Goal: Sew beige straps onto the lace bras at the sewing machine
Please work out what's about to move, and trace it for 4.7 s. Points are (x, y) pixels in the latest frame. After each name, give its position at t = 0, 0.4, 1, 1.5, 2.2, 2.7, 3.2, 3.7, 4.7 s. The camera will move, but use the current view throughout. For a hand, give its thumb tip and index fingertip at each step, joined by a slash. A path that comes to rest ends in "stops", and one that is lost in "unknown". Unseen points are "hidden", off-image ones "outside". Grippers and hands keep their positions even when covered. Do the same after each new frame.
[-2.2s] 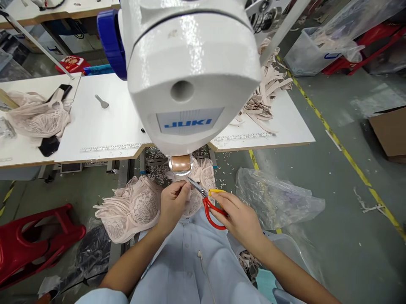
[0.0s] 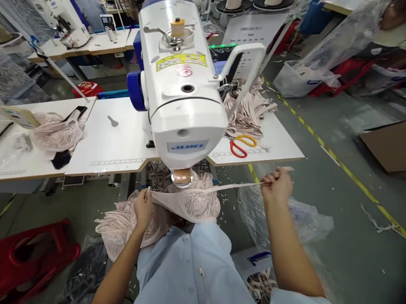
left hand: (150, 191)/(150, 190) (183, 202)/(186, 196) (183, 208)/(189, 208) (181, 212)/(187, 215) (182, 203)/(183, 204) (181, 204)/(184, 207) (186, 206)/(190, 205) (188, 204)/(191, 205) (177, 185)/(180, 181)
right hand: (280, 164)/(270, 170) (194, 203)/(196, 210) (198, 203)/(194, 205) (190, 224)/(187, 226) (186, 214)/(181, 216) (186, 212)/(181, 212) (193, 197)/(194, 204) (197, 202)/(193, 207) (190, 176)/(193, 182)

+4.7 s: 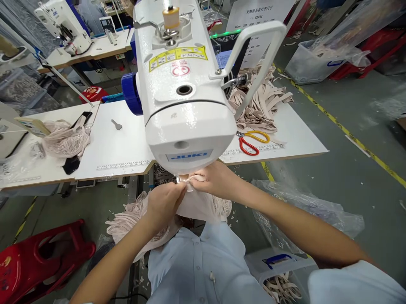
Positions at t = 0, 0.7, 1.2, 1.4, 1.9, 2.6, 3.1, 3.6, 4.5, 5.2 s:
beige lace bra: (197, 204) (187, 204) (199, 200) (200, 198) (203, 193) (204, 192) (199, 194) (194, 204) (187, 213) (199, 211)
left hand: (182, 190)/(185, 185) (173, 188)/(186, 181) (179, 193)/(189, 180) (179, 190)/(188, 179) (181, 187)/(188, 179) (181, 188)/(188, 178) (179, 187)/(183, 181) (185, 201)/(188, 197) (167, 200)/(171, 201) (176, 201)/(177, 212)
right hand: (196, 181)/(199, 187) (197, 183)/(190, 177) (201, 181)/(194, 171) unknown

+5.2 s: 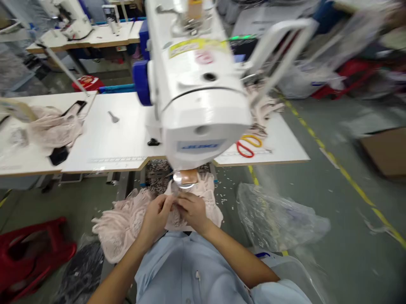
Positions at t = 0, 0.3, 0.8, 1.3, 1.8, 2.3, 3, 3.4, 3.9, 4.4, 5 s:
red and yellow handled scissors: (245, 144) (250, 136) (254, 154) (200, 213) (202, 217) (192, 213) (226, 181) (245, 142) stops
beige lace bra: (193, 207) (199, 205) (196, 209) (185, 211) (183, 213) (181, 211) (183, 213) (178, 217) (205, 211) (201, 188) (198, 187)
left hand: (172, 196)/(172, 208) (177, 198)/(173, 211) (179, 197)/(181, 204) (177, 196)/(182, 205) (173, 195)/(174, 208) (175, 196)/(177, 205) (165, 195)/(169, 188) (162, 195)/(164, 197) (200, 193)/(199, 210) (185, 185)/(187, 178) (184, 182)/(187, 177)
right hand: (176, 206)/(170, 205) (240, 150)/(237, 139) (254, 161)/(258, 151) (205, 221)/(199, 205) (208, 222)/(202, 208) (198, 219)/(191, 205) (227, 186)/(227, 178) (217, 175)/(215, 172) (210, 187)/(202, 189) (195, 159)/(194, 159) (192, 158)/(197, 160)

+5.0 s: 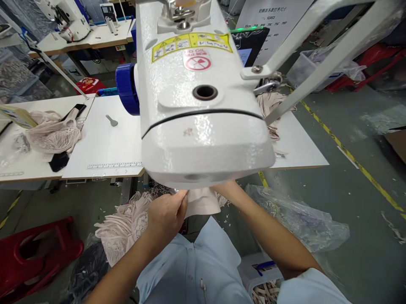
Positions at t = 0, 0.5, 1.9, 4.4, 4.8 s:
beige lace bra: (200, 202) (201, 201) (200, 205) (186, 230) (207, 225)
left hand: (184, 197)/(188, 190) (182, 200)/(185, 191) (175, 204)/(178, 195) (183, 223)/(184, 225) (199, 217)/(193, 224)
right hand: (194, 167)/(199, 170) (192, 165)/(190, 167) (206, 174)/(199, 174) (195, 198)/(195, 195) (224, 118)/(227, 115)

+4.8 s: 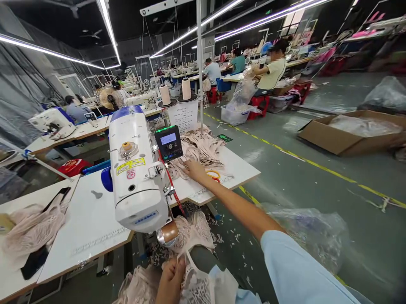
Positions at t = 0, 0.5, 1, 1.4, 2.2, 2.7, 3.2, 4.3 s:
beige lace bra: (197, 266) (197, 276) (190, 284) (195, 284) (185, 269) (184, 263) (182, 258) (184, 252)
beige strap: hidden (180, 166) (193, 233) (189, 248) (180, 239) hidden hidden hidden
left hand: (185, 258)/(187, 273) (184, 257)/(178, 275) (177, 259)/(177, 277) (186, 265)/(182, 285) (172, 251)/(175, 238) (173, 251)/(178, 236) (170, 240)/(177, 233) (165, 248)/(170, 238)
right hand: (184, 169)/(186, 165) (177, 167)/(180, 165) (195, 250)/(193, 252) (187, 255)/(183, 257) (174, 214)/(176, 214) (171, 213)/(178, 216) (167, 214)/(172, 215) unknown

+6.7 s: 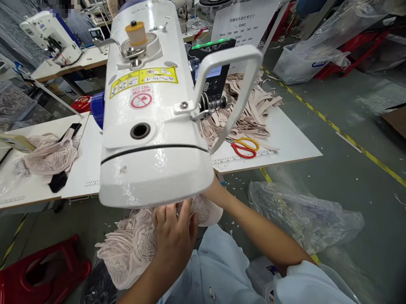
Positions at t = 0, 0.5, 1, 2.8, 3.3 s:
beige lace bra: (200, 211) (196, 211) (188, 214) hidden hidden
beige strap: hidden (214, 149) (210, 160) hidden hidden
left hand: (191, 213)/(189, 196) (174, 211)/(168, 197) (165, 202)/(171, 202) unknown

